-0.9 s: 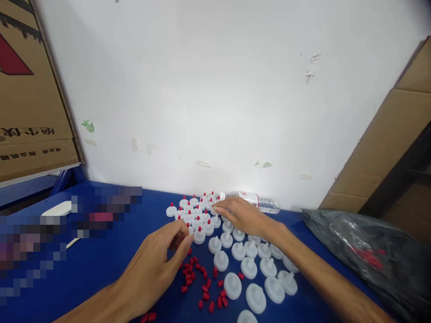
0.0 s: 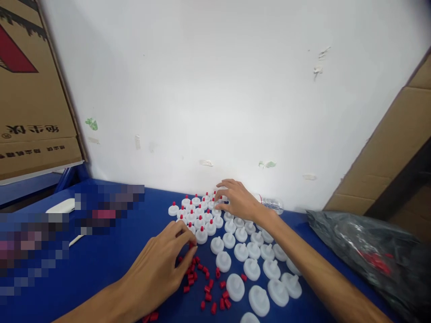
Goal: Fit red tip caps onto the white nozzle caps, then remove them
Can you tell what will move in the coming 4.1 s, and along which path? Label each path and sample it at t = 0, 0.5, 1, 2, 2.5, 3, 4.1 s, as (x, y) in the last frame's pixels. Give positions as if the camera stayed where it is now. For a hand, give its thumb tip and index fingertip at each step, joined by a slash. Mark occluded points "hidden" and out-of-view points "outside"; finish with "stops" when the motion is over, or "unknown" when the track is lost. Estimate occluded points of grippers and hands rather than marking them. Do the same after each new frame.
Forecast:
white nozzle cap: hidden hidden (220, 200) (192, 230) (218, 197) (217, 200) hidden
small red tip cap: hidden hidden hidden (179, 229) (215, 193) (215, 192) hidden
left hand: (191, 245)/(196, 249) (191, 246)/(199, 249) (194, 241)/(198, 237) (186, 227)/(182, 242) (190, 237)/(188, 253) (194, 242)/(203, 245) (199, 256)/(196, 262)
right hand: (215, 204)/(214, 193) (216, 208)/(214, 198) (216, 198)/(210, 187) (183, 249)/(184, 235) (220, 196)/(221, 188) (218, 204)/(218, 196) (210, 208)/(212, 201)

